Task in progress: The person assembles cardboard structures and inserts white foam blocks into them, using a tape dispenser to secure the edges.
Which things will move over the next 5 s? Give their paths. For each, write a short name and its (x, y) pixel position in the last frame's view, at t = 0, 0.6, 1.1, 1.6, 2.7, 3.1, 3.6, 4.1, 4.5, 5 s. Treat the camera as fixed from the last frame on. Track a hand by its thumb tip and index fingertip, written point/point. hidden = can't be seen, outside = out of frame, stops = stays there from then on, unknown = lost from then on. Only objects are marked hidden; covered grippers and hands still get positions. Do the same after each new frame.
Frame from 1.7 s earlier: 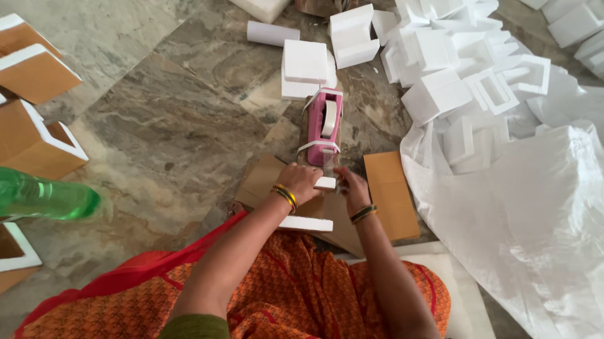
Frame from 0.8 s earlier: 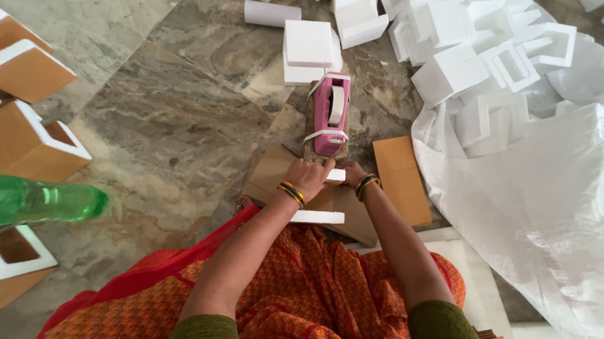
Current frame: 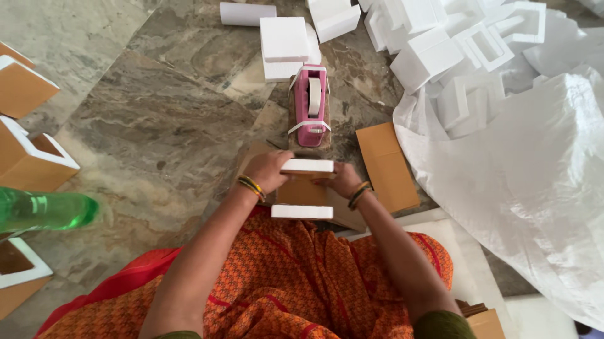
cardboard-covered foam block: (304, 189) (312, 189) (319, 188) (321, 190) (320, 193) (322, 199) (323, 196) (320, 199) (322, 196) (319, 194)
left hand: (291, 178)/(291, 159) (310, 150)/(302, 129) (314, 134)/(310, 135) (312, 184)/(289, 157) (316, 142)/(308, 150) (310, 166)/(306, 167) (294, 184)/(288, 155) (309, 192)/(305, 173) (303, 187)/(300, 165) (305, 184)/(298, 168)
right hand: (317, 183)/(318, 171) (322, 177)/(327, 163) (323, 176)/(325, 160) (329, 177)/(324, 159) (328, 181)/(325, 163) (328, 186)/(326, 166) (333, 183)/(329, 164) (331, 185)/(328, 162) (336, 184)/(336, 158) (327, 186)/(330, 172)

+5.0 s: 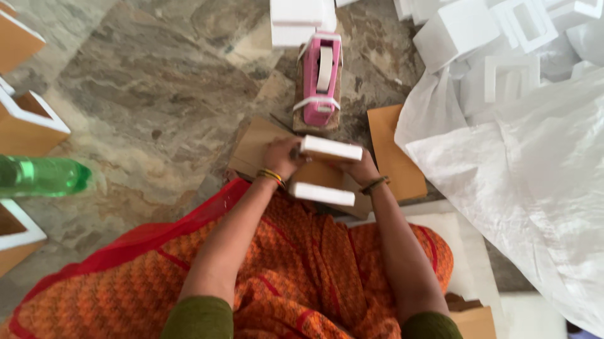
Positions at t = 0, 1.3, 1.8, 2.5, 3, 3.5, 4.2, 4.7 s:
cardboard-covered foam block: (325, 171) (323, 159) (459, 190) hidden hidden hidden hidden hidden
large white plastic sack: (524, 169) (524, 169) (524, 169) (524, 169) outside outside outside outside
white U-shaped foam block: hidden hidden hidden hidden hidden (517, 134) (517, 134) outside
left hand: (310, 160)/(305, 142) (302, 192)/(297, 168) (278, 160)/(278, 153) (291, 162)/(284, 162) (290, 150)/(283, 154) (282, 159)/(274, 159) (267, 155)/(261, 156) (272, 155)/(266, 156)
right hand: (333, 164)/(338, 149) (333, 193)/(327, 174) (494, 228)/(492, 221) (454, 141)/(454, 130) (526, 192)/(550, 188) (506, 282)/(529, 267) (477, 153)/(523, 142) outside

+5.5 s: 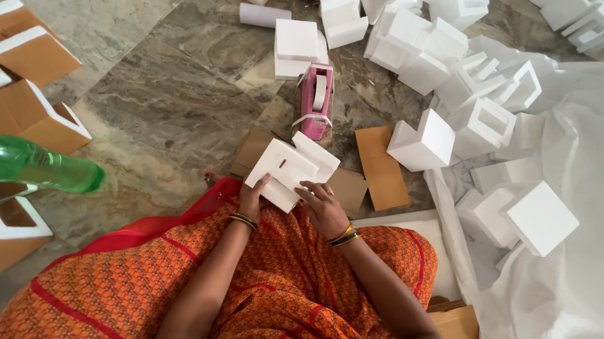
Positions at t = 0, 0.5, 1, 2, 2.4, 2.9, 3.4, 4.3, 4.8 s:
white U-shaped foam block: (278, 171) (275, 167) (290, 163) (339, 180) (340, 179) (301, 171) (304, 169) (298, 188) (304, 175)
white U-shaped foam block: (310, 162) (378, 148) (437, 194) stops
short orange cardboard piece: (381, 168) (381, 168) (381, 168) (381, 168) (381, 168) (381, 168) (382, 162) (310, 150) (319, 161)
left hand: (268, 176)/(265, 168) (253, 170)/(251, 165) (284, 184)/(281, 178) (260, 171)/(256, 152) (262, 157)/(245, 141) (288, 162)/(272, 151) (293, 171)/(280, 137) (299, 174)/(293, 154) (303, 164)/(286, 133)
right hand: (305, 203)/(293, 189) (375, 180)/(364, 176) (315, 191)/(328, 170) (352, 184)/(379, 155) (355, 183)/(377, 153) (308, 173)/(332, 145) (371, 168)/(390, 154) (315, 196)/(324, 154) (311, 195)/(307, 170)

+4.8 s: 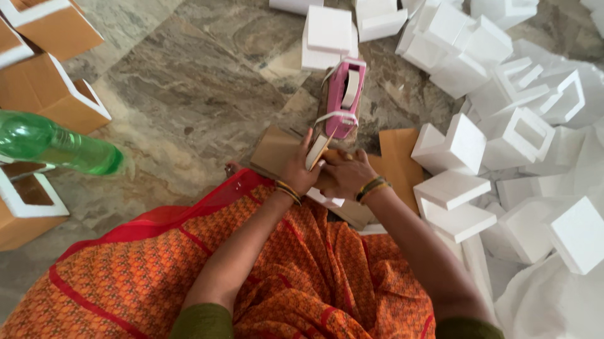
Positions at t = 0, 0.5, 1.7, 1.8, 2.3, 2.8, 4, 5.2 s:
white U-shaped foam block: (321, 175) (323, 178) (328, 169) (326, 169) (324, 189) (329, 182) (327, 182) (323, 176)
short orange cardboard piece: (338, 162) (349, 171) (336, 166) (325, 167) (324, 187) (331, 180) (326, 180) (323, 172)
long brown cardboard strip: (311, 175) (311, 175) (337, 207) (314, 224) (306, 232) (312, 226) (308, 225) (304, 219)
left hand: (320, 163)/(304, 129) (320, 169)/(315, 136) (314, 147)/(318, 115) (316, 143)/(325, 110) (334, 182)/(341, 154) (330, 153)/(328, 145) (343, 160)/(339, 131) (329, 156)/(330, 147)
right hand: (327, 196)/(323, 169) (341, 193)/(342, 182) (360, 184)/(358, 172) (347, 199)/(344, 196) (348, 174)/(348, 157) (355, 177)/(360, 145) (351, 170)/(353, 154) (360, 120)/(359, 117)

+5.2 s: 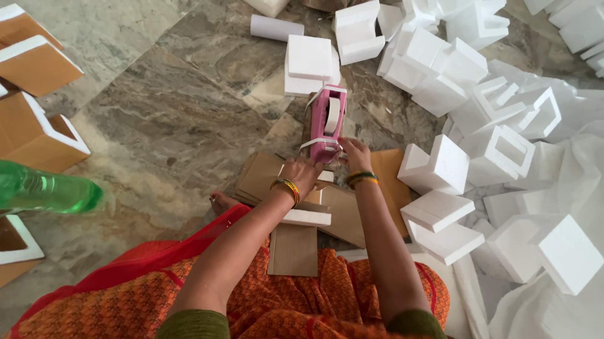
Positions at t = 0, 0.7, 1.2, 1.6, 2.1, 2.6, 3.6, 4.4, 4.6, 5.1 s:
white U-shaped foam block: (310, 200) (308, 197) (306, 200) (307, 203) (305, 203) (304, 195) (321, 200) stops
short orange cardboard piece: (308, 198) (308, 197) (306, 199) (307, 201) (307, 203) (301, 193) (318, 196) stops
long brown cardboard strip: (293, 243) (295, 239) (290, 242) (290, 244) (289, 245) (288, 240) (309, 244) stops
left hand: (314, 179)/(314, 170) (315, 188)/(314, 166) (321, 187)/(315, 172) (321, 190)/(312, 172) (314, 187)/(316, 171) (291, 185)/(293, 167) (319, 133)/(312, 139) (315, 191)/(297, 159) (312, 190)/(305, 160) (312, 189)/(313, 170)
right hand: (344, 140)/(343, 137) (327, 190)/(324, 191) (345, 167)/(338, 165) (328, 157)/(330, 159) (320, 181)/(318, 179) (313, 191)/(317, 181) (332, 192)/(335, 178) stops

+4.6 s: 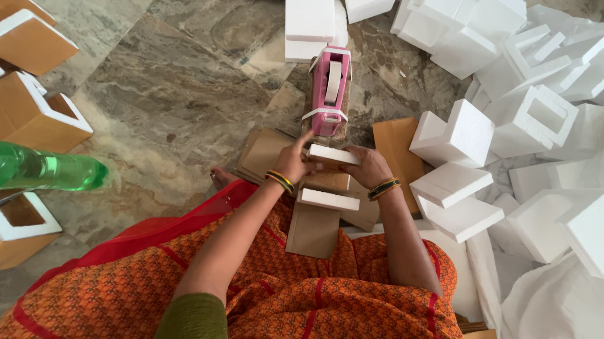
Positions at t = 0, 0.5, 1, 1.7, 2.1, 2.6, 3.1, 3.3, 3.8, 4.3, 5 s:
white U-shaped foam block: (330, 178) (329, 179) (331, 187) (330, 183) (330, 187) (331, 180) (324, 196) (331, 202) (345, 185) (325, 218) (320, 189)
short orange cardboard piece: (329, 177) (327, 177) (327, 183) (326, 180) (327, 184) (327, 177) (332, 197) (342, 205) (339, 227) (317, 225) (316, 193)
long brown cardboard strip: (314, 224) (314, 224) (316, 230) (314, 226) (314, 231) (311, 222) (265, 171) (277, 177) (351, 90) (334, 182) (323, 162)
left hand: (318, 167)/(312, 135) (317, 166)/(318, 146) (330, 138)/(327, 137) (323, 153)/(318, 154) (301, 163)/(303, 142) (327, 163)/(324, 146) (330, 158)/(330, 157) (344, 184)/(352, 155) (292, 209)/(269, 141) (302, 190)/(311, 168) (317, 179)/(306, 129)
right hand: (340, 168)/(343, 153) (339, 168)/(342, 155) (334, 173)/(338, 156) (335, 174)/(340, 161) (335, 171)/(340, 153) (340, 165)/(345, 148) (338, 187)/(357, 139) (354, 178)/(355, 153) (363, 176)/(364, 153) (337, 192)/(329, 171) (329, 176)/(328, 165)

